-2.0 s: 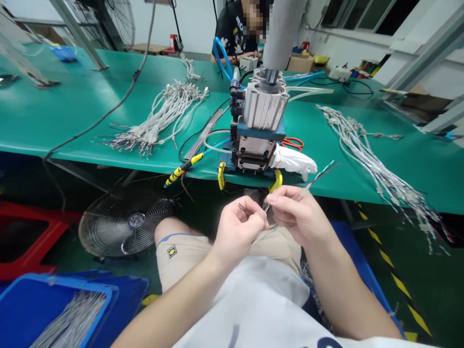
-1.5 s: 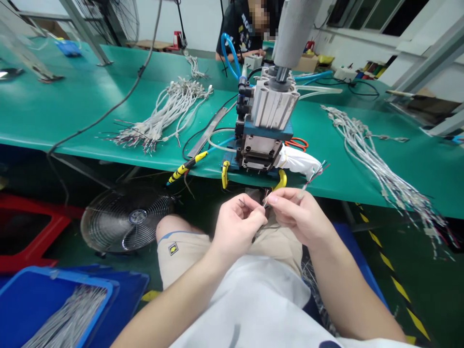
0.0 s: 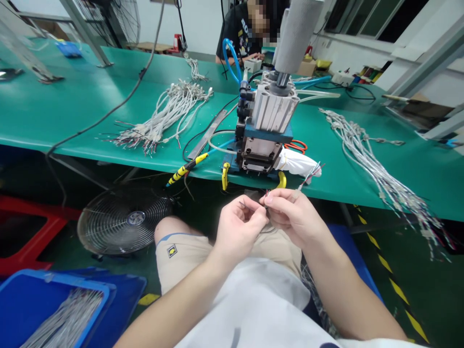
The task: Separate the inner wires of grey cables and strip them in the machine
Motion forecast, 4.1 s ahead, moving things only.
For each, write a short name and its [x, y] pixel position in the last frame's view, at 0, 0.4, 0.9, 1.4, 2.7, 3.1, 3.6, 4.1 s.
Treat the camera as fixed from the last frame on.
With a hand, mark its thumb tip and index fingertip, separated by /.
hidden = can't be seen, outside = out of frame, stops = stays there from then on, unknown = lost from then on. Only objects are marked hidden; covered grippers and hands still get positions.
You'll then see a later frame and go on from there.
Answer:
grey cable with coloured inner wires: [264, 211] [265, 220] [268, 233] [248, 208] [255, 217] [253, 231] [255, 228] [251, 235]
left hand: [266, 208]/[262, 214] [266, 223]/[261, 222] [268, 239]/[266, 238] [253, 180]/[250, 186] [265, 202]/[260, 204] [265, 212]/[258, 215] [267, 215]/[260, 218] [266, 214]/[257, 219]
right hand: [263, 198]/[264, 204] [271, 206]/[275, 209] [276, 223]/[287, 223] [277, 196]/[272, 196] [273, 202]/[268, 199] [270, 201]/[274, 202] [271, 198]/[272, 205] [270, 206]/[265, 204]

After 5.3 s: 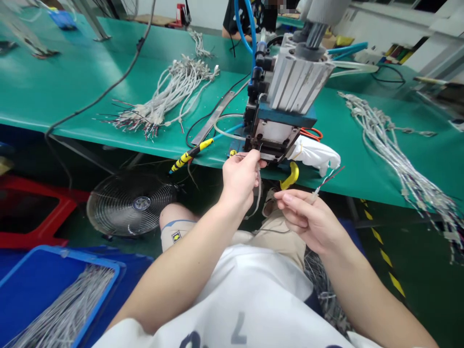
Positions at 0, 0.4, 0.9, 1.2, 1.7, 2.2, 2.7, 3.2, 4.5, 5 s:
grey cable with coloured inner wires: [260, 191] [260, 191] [261, 192] [260, 192] [264, 210] [266, 210] [269, 229] [269, 219] hidden hidden
grey cable with coloured inner wires: [315, 194] [315, 194] [317, 198] [318, 197] [327, 184] [343, 186] [323, 199] [339, 205] hidden hidden
left hand: [260, 156]/[258, 164] [261, 156]/[259, 163] [262, 155]/[260, 164] [261, 157]/[259, 165] [265, 191]/[263, 200] [268, 209]/[264, 219] [269, 212]/[267, 214] [272, 217]/[286, 217] unknown
right hand: [283, 196]/[276, 195] [283, 198]/[276, 197] [283, 199]/[276, 200] [284, 199]/[277, 200] [279, 189]/[274, 186] [288, 181]/[285, 181] [272, 200]/[271, 206] [275, 206]/[274, 212] unknown

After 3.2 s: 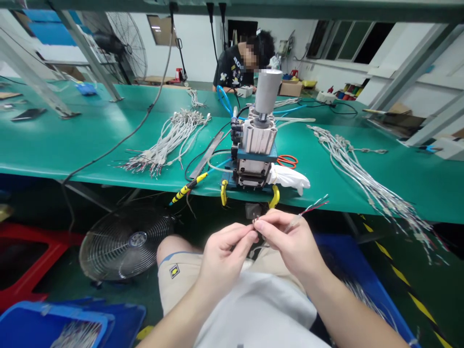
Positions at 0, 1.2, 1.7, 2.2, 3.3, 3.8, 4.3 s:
grey cable with coloured inner wires: [254, 234] [80, 170] hidden hidden hidden hidden hidden
grey cable with coloured inner wires: [299, 217] hidden hidden [245, 231] [251, 251] [249, 246] [251, 246]

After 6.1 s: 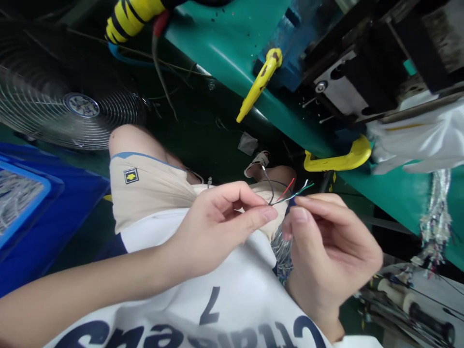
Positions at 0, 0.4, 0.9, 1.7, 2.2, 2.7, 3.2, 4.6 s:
grey cable with coloured inner wires: [268, 206] [274, 216] [276, 220] [280, 224] [276, 217] [269, 216] [269, 219] [258, 222]
left hand: [278, 211]/[270, 219] [276, 222]/[274, 226] [281, 227]/[277, 232] [284, 233]/[274, 237] [284, 226]/[281, 230] [272, 218]/[266, 223] [273, 219]/[263, 228] [250, 231]/[265, 232]
right hand: [292, 210]/[297, 205] [279, 217]/[285, 213] [282, 218]/[283, 218] [293, 224]/[297, 223] [289, 214]/[285, 224] [283, 212]/[286, 221] [267, 221]/[273, 214] [271, 234]/[270, 243]

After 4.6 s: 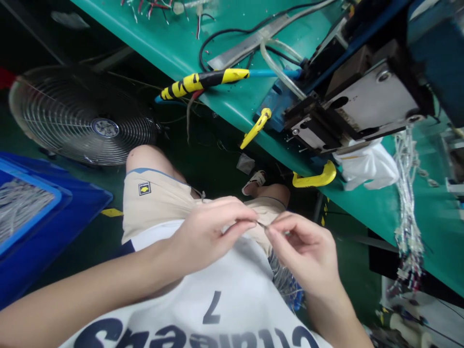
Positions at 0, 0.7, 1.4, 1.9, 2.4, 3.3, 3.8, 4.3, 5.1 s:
grey cable with coloured inner wires: [257, 222] [254, 227] [250, 221] [249, 227] [253, 212] [256, 216] stops
left hand: [251, 228]/[262, 229] [252, 229]/[252, 235] [248, 223]/[249, 227] [245, 229]/[248, 232] [254, 212]/[253, 217] [257, 217]/[257, 223] [253, 213]/[251, 219] [256, 215]/[254, 224] [255, 218]/[247, 230]
right hand: [267, 233]/[266, 237] [270, 234]/[270, 236] [265, 231]/[261, 235] [269, 230]/[269, 238] [272, 218]/[270, 212] [263, 215]/[266, 219] [261, 214]/[264, 220] [260, 215]/[261, 219] [267, 213]/[264, 212]

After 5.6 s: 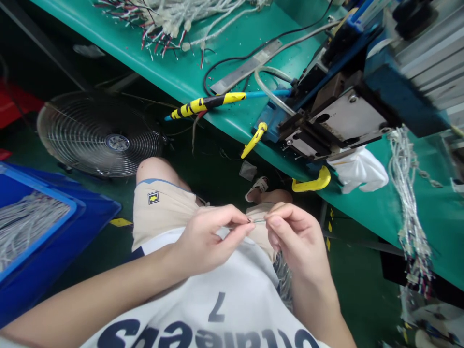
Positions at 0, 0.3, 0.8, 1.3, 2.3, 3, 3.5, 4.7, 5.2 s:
left hand: [250, 226]/[250, 229] [254, 223]/[257, 225] [259, 215]/[256, 222] [257, 214]/[253, 222] [259, 225]/[256, 242] [253, 216]/[247, 234] [253, 238]/[250, 251] [261, 217]/[254, 229] [256, 219]/[253, 225]
right hand: [268, 218]/[266, 225] [269, 209]/[268, 215] [260, 212]/[260, 210] [258, 209]/[256, 214] [265, 215]/[266, 214] [264, 218]/[262, 217] [270, 218]/[269, 226] [268, 212]/[271, 224] [265, 206]/[268, 217]

